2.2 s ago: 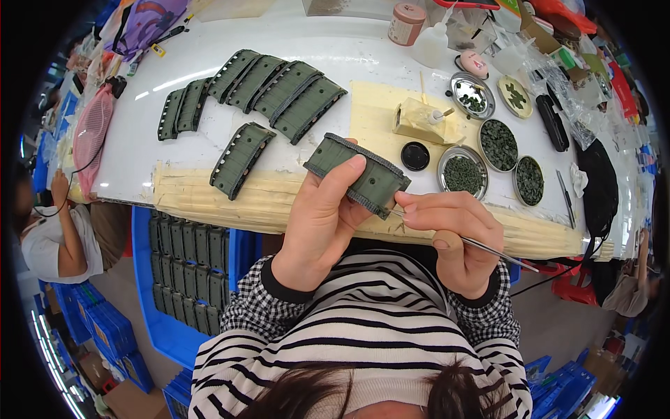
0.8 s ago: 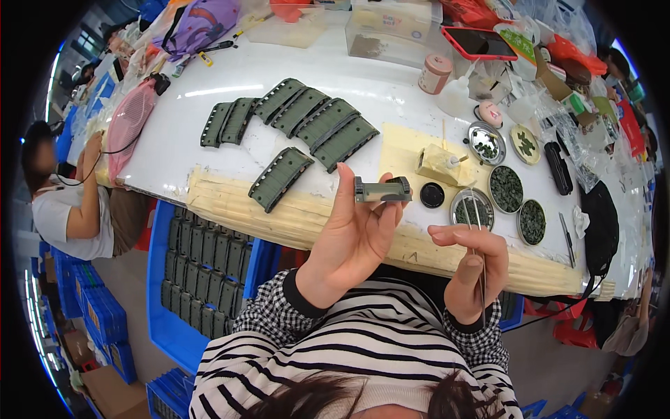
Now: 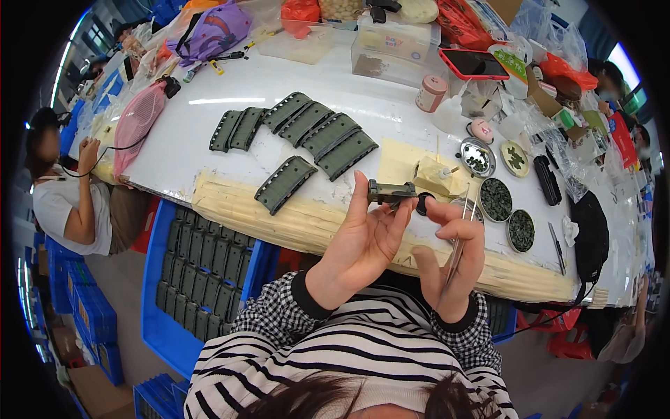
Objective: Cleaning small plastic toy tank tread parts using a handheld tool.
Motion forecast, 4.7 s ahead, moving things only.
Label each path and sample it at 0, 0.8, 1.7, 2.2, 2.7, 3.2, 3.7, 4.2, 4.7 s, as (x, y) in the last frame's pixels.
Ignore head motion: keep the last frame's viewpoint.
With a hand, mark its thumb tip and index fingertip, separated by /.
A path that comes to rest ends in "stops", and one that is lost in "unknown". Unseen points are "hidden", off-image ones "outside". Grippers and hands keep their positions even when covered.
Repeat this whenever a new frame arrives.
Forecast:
green toy tank chassis with treads: (392, 193) (399, 246) (392, 245) (393, 247) (391, 247) (378, 250) (379, 269) (384, 249) (389, 232)
metal tweezers: (459, 243) (483, 246) (488, 243) (490, 244) (487, 251) (486, 285) (463, 309) (506, 231) (477, 197)
left hand: (354, 176)/(401, 189) (389, 234)/(397, 226) (388, 227)/(390, 228) (387, 224)/(390, 231) (382, 221)/(385, 232) (373, 231)/(383, 246) (381, 248)/(393, 262) (383, 241)/(417, 240) (390, 227)/(423, 218)
right hand: (412, 245)/(441, 231) (444, 288)/(467, 237) (476, 234)/(455, 231) (470, 236)/(454, 237) (468, 239)/(451, 240) (453, 298)/(449, 260) (416, 323)/(426, 283) (489, 195)/(486, 187) (459, 171)/(467, 165)

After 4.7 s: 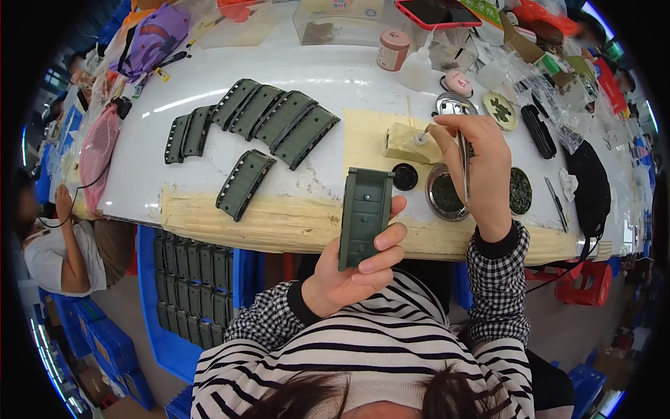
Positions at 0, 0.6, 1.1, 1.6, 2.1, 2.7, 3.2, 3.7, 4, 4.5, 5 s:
green toy tank chassis with treads: (365, 218) (369, 218) (369, 218) (379, 234) (369, 226) (371, 230) (370, 226) (379, 234) (378, 233) (382, 235) (384, 238)
metal tweezers: (464, 162) (461, 190) (462, 187) (450, 157) (493, 167) (499, 170) (485, 239) (435, 257) (426, 266) (463, 249) (451, 263)
thin glue applicator needle: (425, 132) (419, 173) (418, 166) (424, 128) stops
left hand: (366, 212)/(403, 196) (371, 219)/(409, 197) (371, 222)/(408, 199) (364, 222)/(396, 209) (360, 223)/(374, 198) (367, 229)/(376, 196) (377, 237)/(376, 197) (378, 248)/(376, 215) (385, 247)/(375, 214) (382, 249)/(385, 211) (384, 253)/(386, 212)
right hand: (439, 134)/(446, 126) (419, 169)/(428, 159) (421, 164)/(428, 155) (437, 139)/(439, 119) (493, 165)/(494, 154) (492, 158)/(495, 148) (437, 213)/(441, 201) (421, 219)/(414, 199) (421, 230)/(408, 201) (418, 215)/(413, 203) (417, 222)/(416, 207)

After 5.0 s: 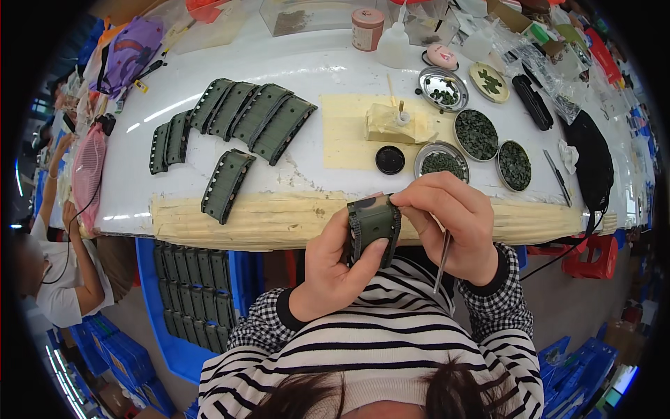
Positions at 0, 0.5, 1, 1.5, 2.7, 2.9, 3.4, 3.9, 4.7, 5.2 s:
green toy tank chassis with treads: (373, 228) (351, 214) (351, 215) (350, 216) (351, 212) (353, 213) (348, 210) (356, 212) (371, 225) (373, 222)
metal tweezers: (445, 251) (529, 176) (514, 169) (520, 169) (542, 197) (483, 240) (425, 258) (444, 232) (406, 271) (426, 269)
left hand: (375, 244)/(372, 201) (359, 222)/(358, 185) (357, 223)/(356, 187) (355, 223)/(354, 187) (355, 215)/(321, 157) (359, 223)/(370, 199) (357, 216)/(369, 217) (364, 213)/(335, 157) (377, 229)/(365, 169) (376, 230)/(365, 173)
right hand: (404, 209)/(401, 194) (524, 164)/(525, 155) (518, 172)/(518, 160) (520, 174)/(522, 162) (510, 171)/(512, 159) (434, 205)/(430, 194) (387, 226)/(379, 207) (394, 209)/(396, 192) (398, 223)/(388, 192) (389, 224)/(386, 199)

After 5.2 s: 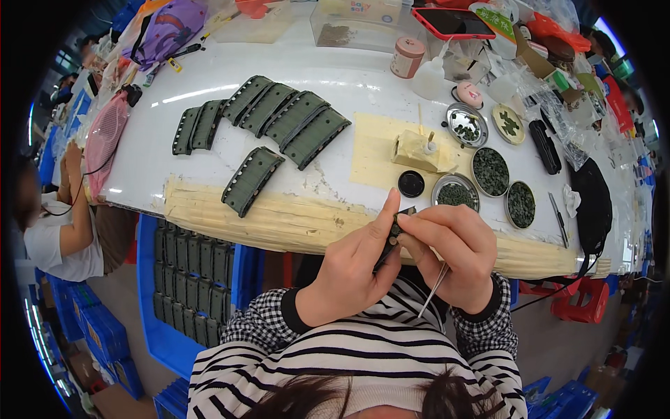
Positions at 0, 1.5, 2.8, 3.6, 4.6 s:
green toy tank chassis with treads: (392, 237) (372, 239) (374, 227) (377, 225) (369, 230)
metal tweezers: (435, 285) (491, 218) (451, 172) (471, 222) (462, 188)
thin glue applicator needle: (430, 138) (415, 196) (432, 143) (405, 201) (433, 138)
left hand: (391, 245)/(393, 191) (357, 208)/(398, 197) (358, 204)/(368, 170) (388, 239)/(368, 178) (341, 233)/(378, 204)
right hand: (407, 241)/(410, 217) (440, 185)/(438, 173) (437, 147)/(441, 141) (427, 187)/(423, 180) (441, 158)/(446, 130)

